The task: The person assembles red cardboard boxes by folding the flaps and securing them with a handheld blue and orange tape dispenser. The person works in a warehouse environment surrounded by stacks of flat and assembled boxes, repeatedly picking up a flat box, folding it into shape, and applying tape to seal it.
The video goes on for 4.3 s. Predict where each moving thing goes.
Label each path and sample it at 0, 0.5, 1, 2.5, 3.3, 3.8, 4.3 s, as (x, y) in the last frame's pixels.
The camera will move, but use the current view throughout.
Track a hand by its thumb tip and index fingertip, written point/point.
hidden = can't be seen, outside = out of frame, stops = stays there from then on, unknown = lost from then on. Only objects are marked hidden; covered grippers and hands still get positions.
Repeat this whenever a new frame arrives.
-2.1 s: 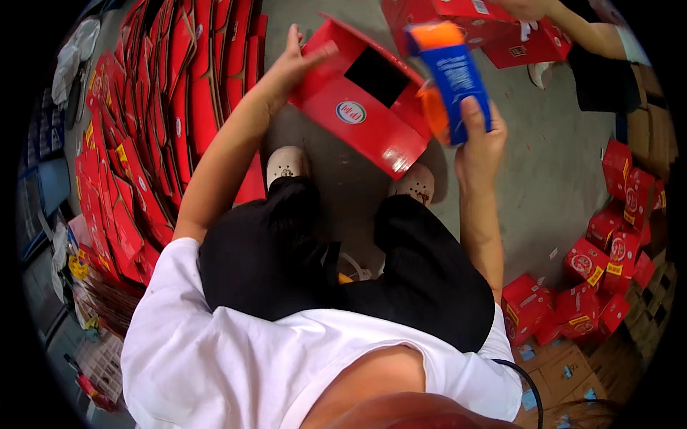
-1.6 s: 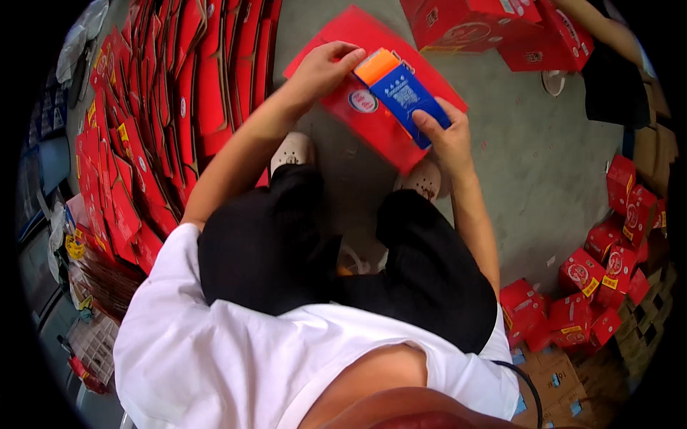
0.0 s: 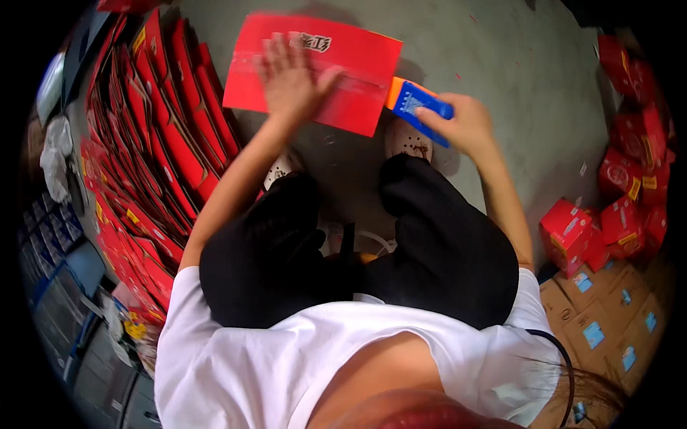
blue and orange tape dispenser: (419, 109) (419, 107) (412, 95) (389, 100) (392, 75) (436, 25) outside
red cardboard box: (313, 73) (322, 65) (285, 6) outside stops
red cardboard box: hidden hidden hidden (163, 126) (348, 55) (318, 70) (366, 78)
left hand: (338, 71)/(296, 32) (231, 54)/(236, 65) (298, 63)/(278, 8) (158, 95)/(147, 77) outside (245, 89)/(200, 46) (291, 79)/(295, 45)
right hand: (419, 113)/(435, 110) (417, 114)/(426, 117) (418, 93)/(429, 99) (398, 108)/(401, 114) (382, 107)/(398, 88) (424, 60)/(440, 49) (410, 15)/outside

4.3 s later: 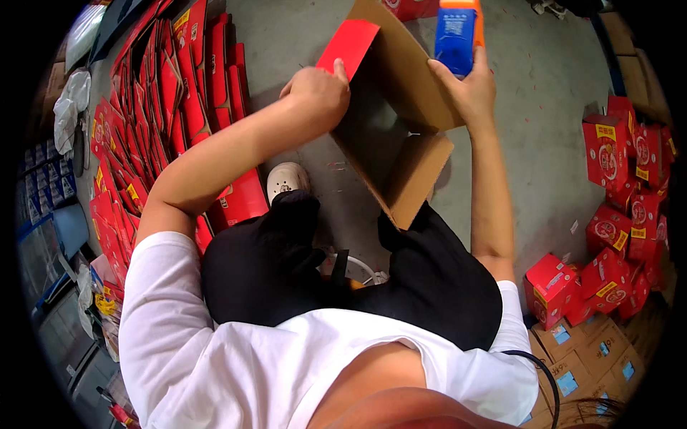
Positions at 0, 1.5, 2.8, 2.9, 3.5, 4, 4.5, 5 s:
blue and orange tape dispenser: (457, 34) (396, 98) (333, 96) (348, 107) (437, 176) (433, 160) (417, 157) (410, 146)
red cardboard box: (389, 113) (356, 121) (364, 123) (366, 127) (363, 116) (338, 92) (350, 3) outside
left hand: (319, 98)/(330, 67) (339, 88)/(295, 53) (303, 72)/(306, 73) (301, 72)/(307, 74) (401, 140)/(388, 82) (268, 58)/(263, 57) (371, 76)/(345, 13) (288, 61)/(266, 26)
right hand: (441, 63)/(470, 52) (412, 102)/(407, 104) (338, 104)/(351, 109) (361, 112)/(368, 119) (435, 178)/(446, 176) (428, 168)/(440, 173) (420, 155)/(427, 164) (418, 147)/(417, 158)

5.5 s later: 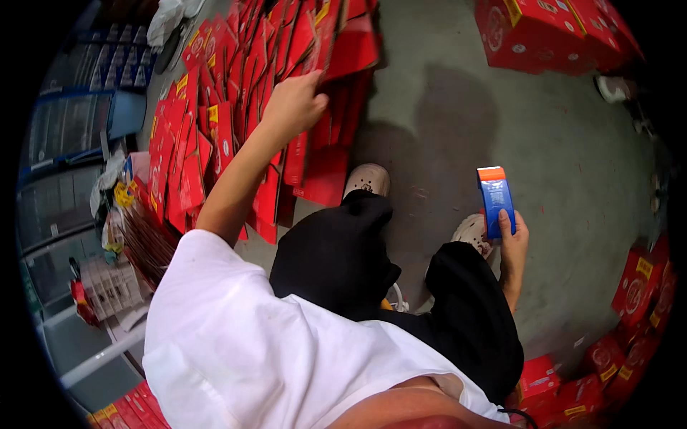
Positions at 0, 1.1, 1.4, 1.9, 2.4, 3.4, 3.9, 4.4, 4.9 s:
blue and orange tape dispenser: (496, 201) (542, 184) (561, 118) (506, 185) (579, 169) (465, 142) (467, 138) (495, 261) (498, 234)
red cardboard box: (324, 75) (501, 157) (512, 186) (495, 185) (471, 154) (463, 163) (469, 175) (477, 176) (470, 156)
left hand: (314, 91)/(312, 79) (446, 43)/(451, 1) (450, 74)/(464, 56) (396, 153)/(420, 114) (461, 140)/(454, 67) (438, 89)/(435, 90) (441, 92)/(438, 97) (453, 119)/(443, 88) (436, 79)/(423, 74)
right hand: (503, 207)/(496, 214) (513, 201)/(530, 195) (527, 140)/(559, 134) (502, 220)/(504, 207) (591, 196)/(579, 190) (474, 154)/(473, 161) (473, 156)/(473, 165) (498, 273)/(499, 276) (497, 239)/(501, 240)

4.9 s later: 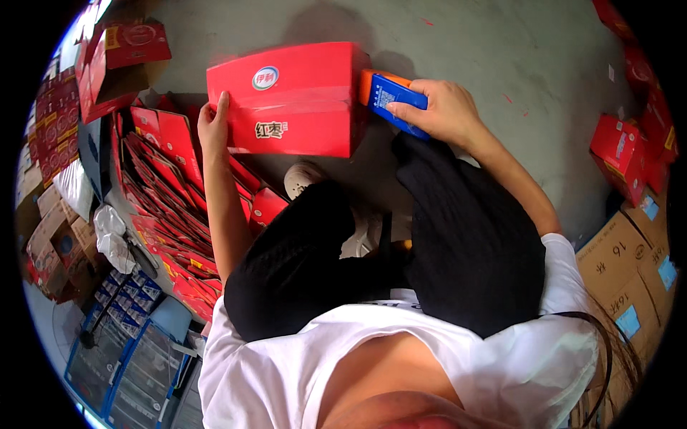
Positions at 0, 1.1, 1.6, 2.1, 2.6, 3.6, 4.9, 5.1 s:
blue and orange tape dispenser: (394, 101) (366, 66) (355, 76) (324, 62) (329, 102) (341, 83) (299, 108) (272, 112)
red cardboard box: (288, 100) (115, 69) (141, 61) stops
red cardboard box: (166, 137) (166, 137) (167, 137) (266, 106) (268, 137) (282, 109) (271, 121) (276, 117)
left hand: (222, 92)/(222, 96) outside/(219, 1) (200, 146)/(183, 138) (250, 110)/(239, 104) (186, 131)/(160, 133) (271, 166)/(251, 114) (259, 101)/(273, 103) (232, 107)/(244, 106)
right hand: (393, 109)/(408, 98) (378, 65)/(381, 70) (362, 69)/(367, 80) (344, 108)/(343, 69) (346, 150)/(347, 106) (375, 106)/(370, 80) (312, 111)/(318, 106) (281, 111)/(294, 103)

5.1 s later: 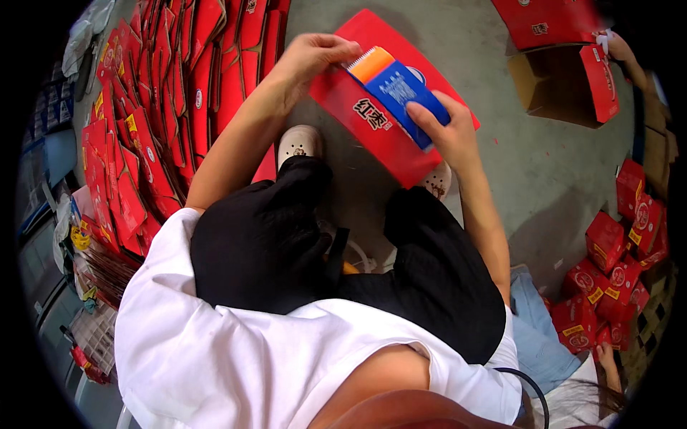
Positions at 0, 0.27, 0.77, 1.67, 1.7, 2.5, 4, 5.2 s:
blue and orange tape dispenser: (395, 94) (368, 66) (386, 77) (453, 187) (454, 188) (454, 163) (453, 166) (442, 121)
red cardboard box: (389, 99) (383, 98) (393, 107) (406, 106) (402, 104) outside outside hidden
red cardboard box: hidden hidden hidden hidden hidden hidden (228, 30) (418, 92)
left hand: (356, 43)/(358, 53) (324, 33)/(324, 35) (342, 36)/(343, 45) (373, 53)/(358, 18) (360, 47)/(347, 25) (441, 4)/(424, 2) (244, 92)/(222, 46) (440, 28)/(407, 12)
right hand: (410, 107)/(412, 108) (374, 69)/(380, 78) (393, 81)/(397, 87) (454, 187)/(459, 192) (455, 186)/(460, 190) (468, 170)/(461, 175) (461, 172)/(453, 177) (406, 163)/(444, 132)

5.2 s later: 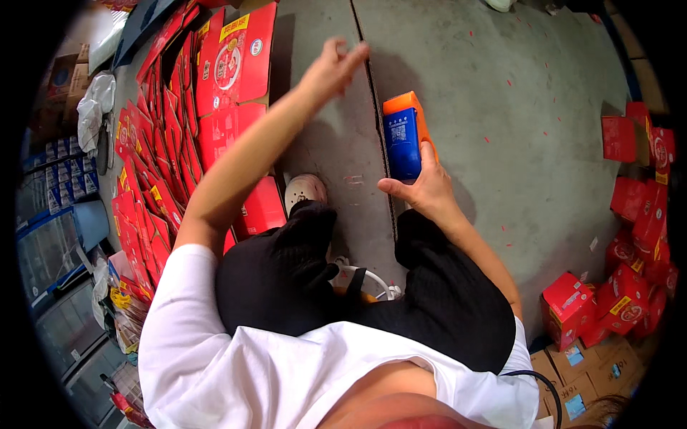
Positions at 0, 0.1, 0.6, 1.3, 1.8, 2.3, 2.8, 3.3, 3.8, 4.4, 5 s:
blue and orange tape dispenser: (406, 136) (406, 138) (451, 90) (405, 136) (430, 128) (398, 145) (354, 110) (363, 117) (456, 209) (423, 211) (424, 187)
red cardboard box: (376, 118) (378, 128) (364, 126) (377, 135) (379, 136) (369, 136) (381, 135) (386, 141) (379, 139) (381, 133) (380, 68)
left hand: (372, 54)/(350, 49) (362, 35)/(342, 22) (290, 54)/(297, 19) (306, 162)/(319, 131) (358, 125)/(318, 69) (360, 102)/(354, 96) (319, 78)/(316, 83) (329, 80)/(332, 84) (362, 106)/(343, 72) (414, 169)/(410, 107) (392, 129)/(390, 76)
right hand: (378, 184)/(416, 146) (384, 182)/(413, 147) (434, 123)/(455, 109) (414, 155)/(416, 147) (452, 130)/(447, 128) (409, 160)/(410, 156) (355, 114)/(365, 120) (368, 126)/(381, 131) (458, 222)/(463, 214) (423, 217)/(435, 216) (427, 189)/(434, 192)

